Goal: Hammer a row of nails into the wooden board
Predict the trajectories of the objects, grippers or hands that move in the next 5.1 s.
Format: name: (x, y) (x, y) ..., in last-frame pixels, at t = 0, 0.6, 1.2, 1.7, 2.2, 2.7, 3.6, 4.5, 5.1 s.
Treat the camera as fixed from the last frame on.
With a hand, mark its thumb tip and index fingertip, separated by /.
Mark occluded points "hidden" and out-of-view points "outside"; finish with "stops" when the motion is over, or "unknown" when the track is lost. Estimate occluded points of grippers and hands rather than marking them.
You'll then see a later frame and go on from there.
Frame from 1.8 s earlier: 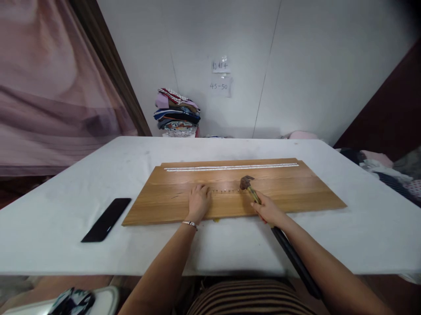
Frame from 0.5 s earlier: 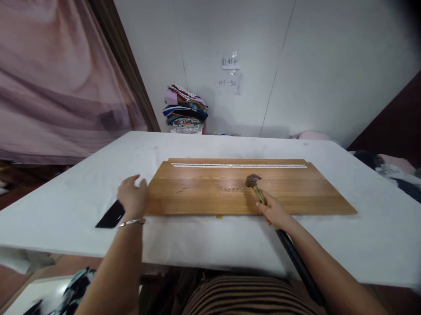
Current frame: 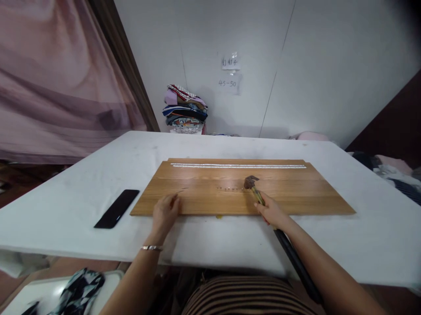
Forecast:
left hand: (177, 198)/(178, 196) (205, 199)/(208, 201) (244, 207)/(243, 204) (227, 200)/(227, 204) (193, 191)/(196, 192) (183, 191)/(185, 190) (236, 213)/(238, 209) (235, 213)/(239, 208) (231, 207)/(234, 206)

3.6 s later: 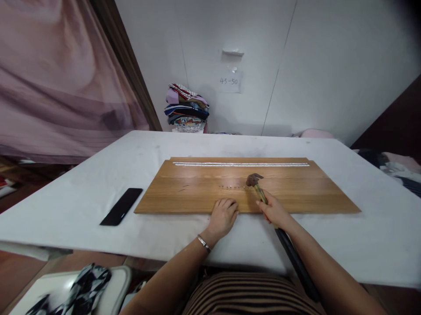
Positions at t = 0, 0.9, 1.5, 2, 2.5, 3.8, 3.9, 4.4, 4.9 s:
left hand: (237, 211)/(240, 207) (236, 212)/(240, 207) (232, 206)/(235, 205) (253, 210)/(252, 200) (182, 190)/(183, 186) (199, 194)/(201, 195) stops
right hand: (256, 202)/(253, 194) (254, 201)/(253, 195) (257, 200)/(257, 195) (263, 195)/(268, 197) (264, 196)/(269, 197) (254, 201)/(255, 197) stops

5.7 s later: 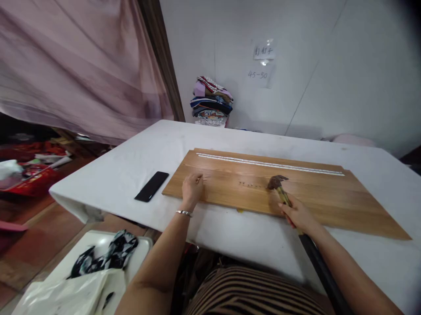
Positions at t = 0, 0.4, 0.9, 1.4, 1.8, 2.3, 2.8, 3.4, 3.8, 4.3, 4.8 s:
claw hammer with yellow and black handle: (303, 235) (302, 234) (305, 235) (313, 234) (315, 231) (315, 232) (316, 232) (316, 232) (318, 236) (313, 236) (310, 235)
small metal nail: hidden hidden hidden hidden (232, 173) (274, 182) (274, 184) (272, 186) stops
left hand: (202, 178)/(204, 177) (208, 176)/(210, 179) (208, 175)/(209, 176) (207, 176)/(208, 176) (227, 177)/(229, 175) (271, 185)/(275, 185) (270, 186)/(274, 187) (270, 187)/(275, 177) (258, 183)/(261, 172) (231, 186)/(231, 190) (232, 187)/(232, 190)
right hand: (278, 204)/(281, 203) (278, 202)/(281, 200) (282, 200)/(286, 198) (294, 199)/(301, 201) (301, 198)/(305, 200) (299, 198)/(302, 200) (299, 198)/(303, 200) (297, 199)/(302, 201) (294, 202)/(297, 202) (286, 201)/(286, 195) (284, 201)/(285, 197)

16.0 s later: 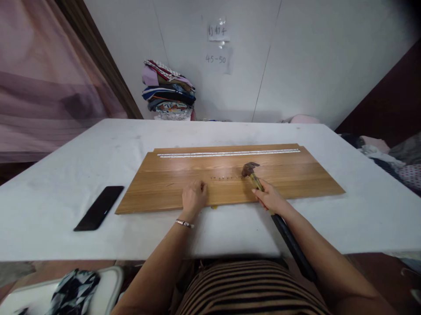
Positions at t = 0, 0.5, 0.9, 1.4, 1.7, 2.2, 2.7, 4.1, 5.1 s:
left hand: (204, 185)/(204, 189) (204, 186)/(204, 189) (204, 186)/(204, 189) (204, 186)/(204, 189) (203, 186)/(204, 189) (203, 186)/(204, 189) (203, 186)/(204, 189) (204, 186)/(204, 189) (169, 184)/(172, 186)

